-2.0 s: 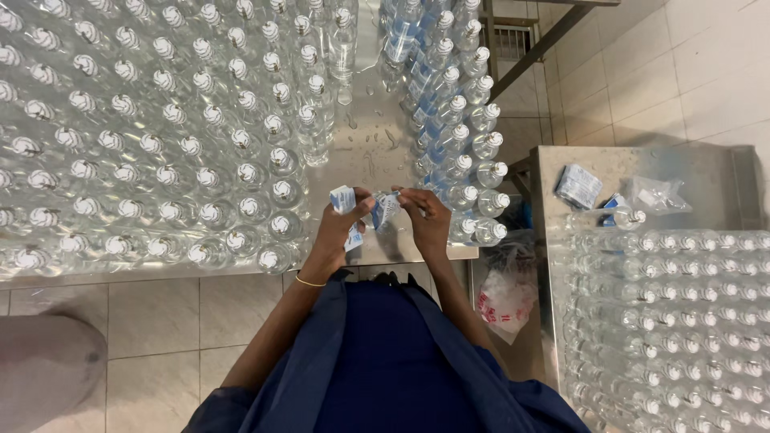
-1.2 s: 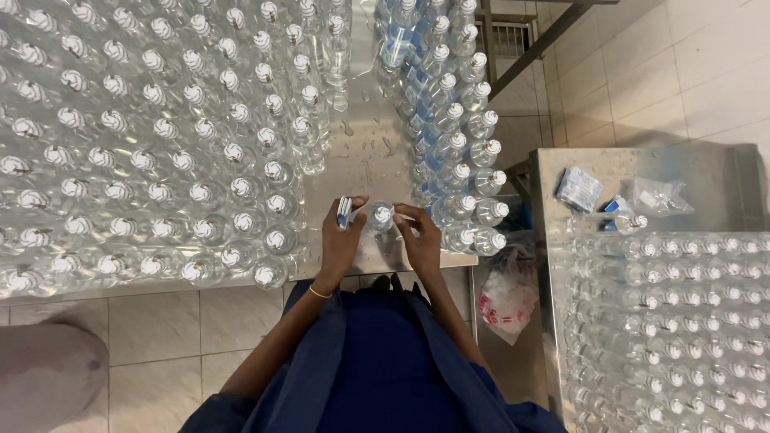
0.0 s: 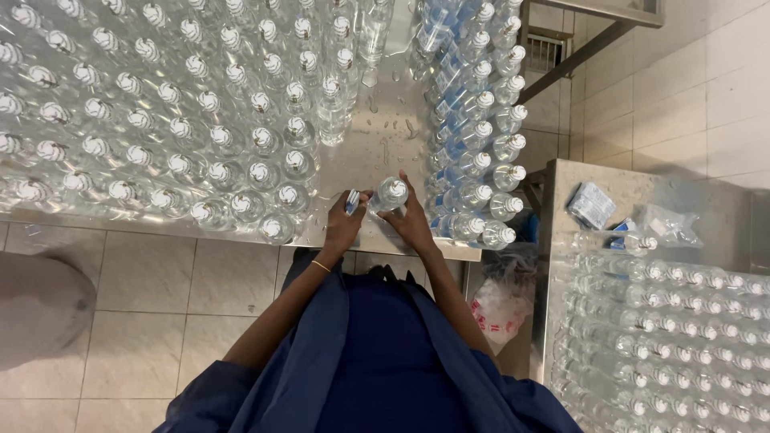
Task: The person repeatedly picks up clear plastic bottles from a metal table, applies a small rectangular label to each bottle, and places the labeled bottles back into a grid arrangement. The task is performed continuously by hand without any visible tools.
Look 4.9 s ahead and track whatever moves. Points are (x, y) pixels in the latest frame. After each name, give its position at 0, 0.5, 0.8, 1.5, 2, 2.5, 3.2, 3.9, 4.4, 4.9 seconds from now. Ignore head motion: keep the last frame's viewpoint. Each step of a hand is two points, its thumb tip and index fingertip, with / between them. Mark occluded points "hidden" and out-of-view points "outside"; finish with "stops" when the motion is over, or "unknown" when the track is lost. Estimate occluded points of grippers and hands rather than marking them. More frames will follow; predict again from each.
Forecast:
stack of blue and white labels: (353, 201) (353, 202) (352, 202) (349, 210) (351, 245) (360, 222) (350, 230) (336, 258) (331, 264) (329, 254)
clear bottle with white cap: (390, 195) (389, 194) (390, 194) (393, 192) (411, 95) (433, 38) stops
blue and white sleeve label: (383, 201) (383, 201) (382, 201) (386, 198) (406, 108) (416, 84) (430, 52) stops
clear bottle with white cap: hidden hidden hidden hidden hidden (376, 18) (391, 75) (391, 187) stops
left hand: (363, 201)/(367, 196) (363, 205)/(366, 200) (362, 205)/(365, 200) (363, 213)/(351, 202) (362, 253)/(368, 253) (372, 228)/(376, 227) (370, 239)/(374, 235) (357, 241)/(367, 248) (347, 249)/(357, 253) (341, 236)/(350, 238)
right hand: (377, 214)/(406, 170) (374, 213)/(401, 173) (374, 213)/(399, 176) (381, 205)/(409, 167) (409, 105)/(423, 66) (455, 35)/outside (374, 85)/(406, 53) (372, 195)/(402, 168) (398, 68)/(403, 59) (416, 35)/(416, 36)

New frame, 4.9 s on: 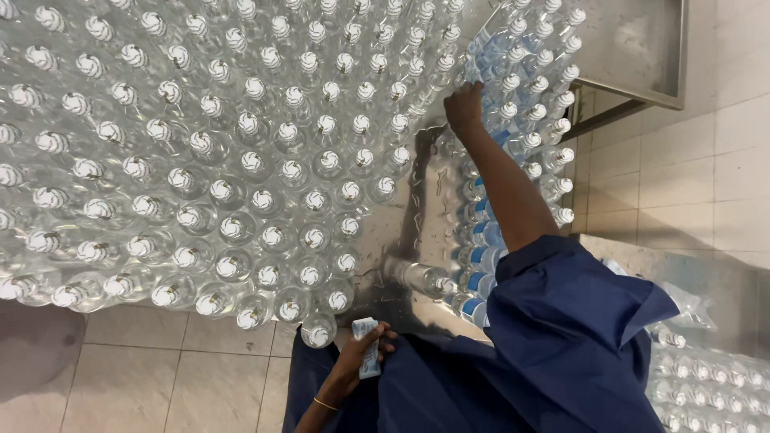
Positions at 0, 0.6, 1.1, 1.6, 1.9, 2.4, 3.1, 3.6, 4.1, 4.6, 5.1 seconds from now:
stack of blue and white labels: (367, 345) (368, 340) (367, 337) (386, 331) (399, 347) (417, 368) (416, 318) (423, 275) (425, 266) (415, 269) (402, 272)
blue and white sleeve label: hidden hidden hidden hidden hidden (443, 385) (480, 353) (481, 313) (482, 318) (465, 314) (446, 307)
left hand: (381, 327)/(388, 326) (384, 323)/(387, 322) (382, 320)/(386, 318) (405, 318)/(412, 321) (413, 313)/(436, 335) (431, 323)/(452, 362) (443, 310)/(435, 315) (451, 279)/(442, 264) (448, 270)/(440, 257) (436, 267)/(434, 260) (417, 269)/(417, 264)
right hand: (455, 110)/(456, 110) (444, 118)/(452, 106) (438, 121)/(447, 113) (456, 227)/(450, 207) (436, 334)/(434, 313) (438, 346)/(447, 332) (475, 318)/(470, 312) (471, 287)/(468, 282) (452, 309)/(475, 272) (432, 299)/(469, 259) (422, 297)/(452, 256)

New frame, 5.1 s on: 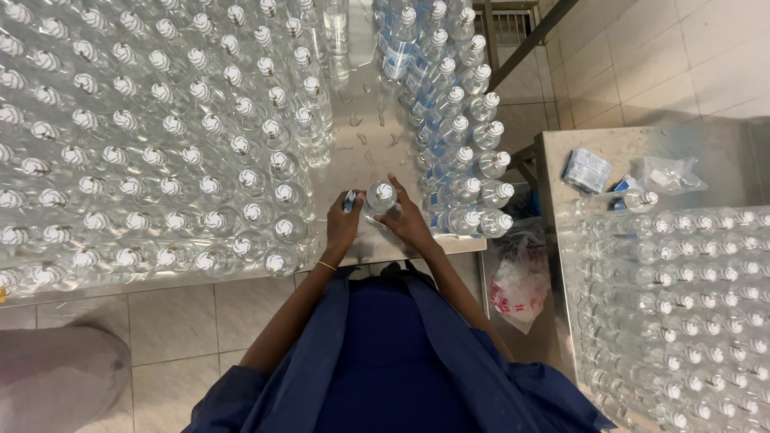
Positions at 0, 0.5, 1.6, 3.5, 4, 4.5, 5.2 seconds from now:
stack of blue and white labels: (350, 201) (351, 204) (344, 215) hidden (347, 256) (346, 252) (357, 257)
clear bottle with white cap: (380, 198) (381, 198) (382, 189) (398, 75) stops
blue and white sleeve label: (377, 208) (379, 208) (379, 199) (394, 89) stops
clear bottle with white cap: (314, 140) (314, 140) (314, 140) (314, 140) (314, 140) (329, 143) (385, 206)
left hand: (361, 193)/(364, 191) (361, 194)/(363, 193) (358, 204)/(357, 204) (381, 257)/(376, 264) (362, 249)/(358, 245) (359, 250)/(366, 250) (349, 214)/(388, 232)
right hand: (372, 218)/(390, 172) (373, 220)/(388, 177) (367, 203)/(395, 169) (397, 271)/(397, 250) (333, 175)/(330, 151) (316, 156)/(341, 125) (386, 233)/(413, 198)

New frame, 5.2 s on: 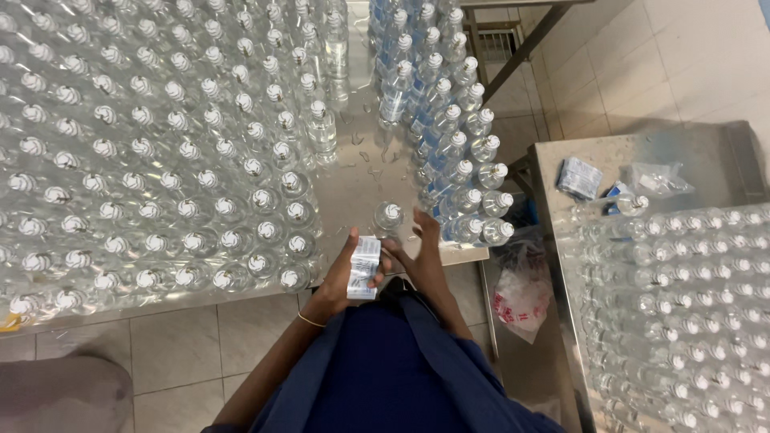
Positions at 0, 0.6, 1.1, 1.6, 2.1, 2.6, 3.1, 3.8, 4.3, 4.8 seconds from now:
stack of blue and white labels: (363, 267) (380, 282) (376, 284) (361, 269) (356, 224) (357, 223) (359, 218) (347, 230) (351, 233) (353, 236)
blue and white sleeve label: hidden (386, 272) (381, 274) (392, 245) (391, 214) (390, 214) (389, 216) (383, 222) stops
left hand: (354, 226)/(392, 242) (382, 241)/(410, 276) (377, 241)/(407, 267) (369, 233)/(381, 257) (371, 209)/(373, 206) (380, 217)/(372, 209) (378, 216)/(372, 211) (363, 224)/(363, 224) (364, 227)/(366, 226) (365, 234)/(362, 226)
right hand: (390, 243)/(413, 208) (393, 258)/(398, 246) (390, 256)/(393, 245) (408, 229)/(408, 217) (404, 203)/(405, 191) (402, 209)/(400, 196) (390, 230)/(403, 191) (380, 237)/(400, 190) (376, 236)/(391, 194) (377, 239)/(390, 201)

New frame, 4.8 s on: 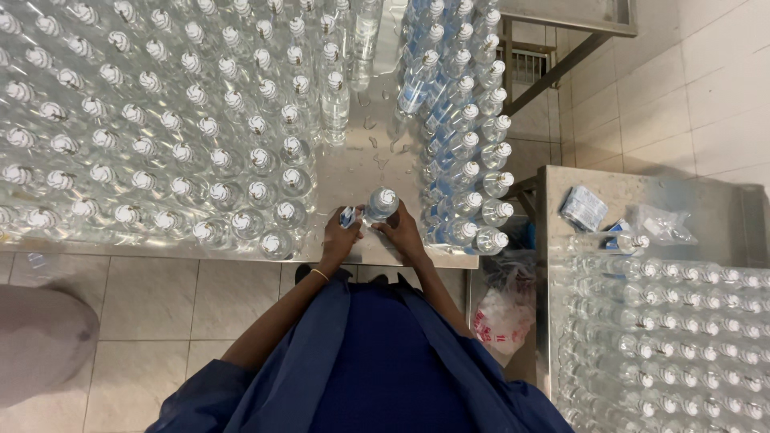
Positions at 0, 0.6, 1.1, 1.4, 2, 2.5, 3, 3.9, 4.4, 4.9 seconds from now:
stack of blue and white labels: (348, 216) (352, 218) (353, 215) (352, 217) (341, 227) (334, 240) (326, 238) (337, 248) (350, 247) (353, 254)
clear bottle with white cap: (383, 204) (380, 202) (379, 198) (384, 204) (409, 127) (420, 98) stops
blue and white sleeve label: (378, 213) (376, 212) (376, 208) (379, 213) (402, 137) hidden hidden (410, 113) stops
clear bottle with white cap: (336, 106) (336, 106) (336, 106) (336, 106) (336, 106) (336, 106) (336, 106) (362, 157) (375, 188) (375, 188)
left hand: (359, 217)/(359, 209) (366, 218)/(361, 209) (365, 216)/(361, 204) (363, 216)/(362, 209) (354, 228)/(356, 221) (346, 238)/(349, 234) (340, 237)/(342, 239) (346, 225)/(359, 231) (355, 212)/(382, 237) (360, 208)/(383, 251)
right hand: (371, 223)/(392, 189) (370, 223)/(389, 190) (372, 224)/(384, 195) (370, 227)/(405, 184) (404, 133)/(427, 103) (401, 99)/(417, 71) (379, 93)/(390, 66) (345, 171)/(371, 145) (387, 227)/(392, 209) (368, 233)/(376, 224)

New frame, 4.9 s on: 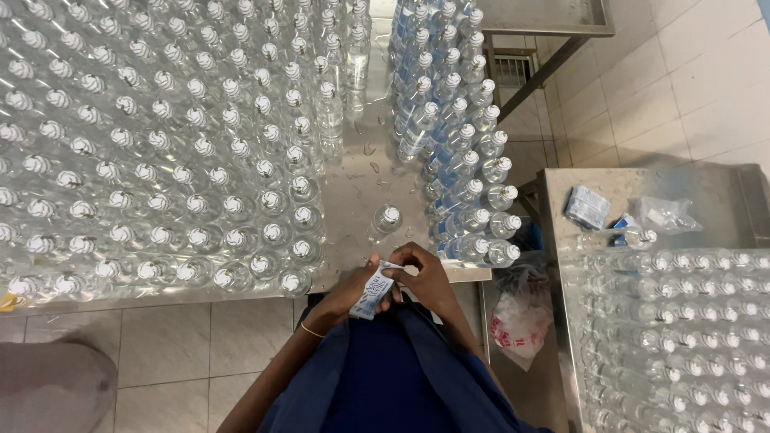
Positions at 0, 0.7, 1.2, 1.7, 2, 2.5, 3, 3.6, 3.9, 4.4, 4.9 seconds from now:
stack of blue and white labels: (373, 292) (363, 261) (356, 217) (341, 223) (336, 223) (350, 219) (369, 206) (359, 211) (356, 215) (353, 227) (354, 231)
blue and white sleeve label: (379, 281) (385, 252) (390, 215) (375, 219) (375, 224) (382, 225) (397, 219) (390, 223) (384, 228) stops
left hand: (375, 248)/(401, 286) (378, 231)/(378, 245) (374, 205)/(373, 204) (357, 213)/(359, 209) (350, 212)/(359, 207) (369, 208)/(372, 214) (391, 203)/(381, 196) (380, 202)/(374, 208) (372, 207)/(370, 212) (366, 218)/(367, 216) (364, 223)/(364, 220)
right hand: (384, 270)/(391, 260) (397, 238)/(396, 232) (408, 216)/(404, 209) (394, 225)/(388, 216) (392, 228)/(386, 223) (397, 233)/(396, 227) (414, 220)/(412, 214) (380, 235)/(405, 195) (377, 238)/(404, 196) (371, 241)/(398, 198) (370, 242)/(391, 205)

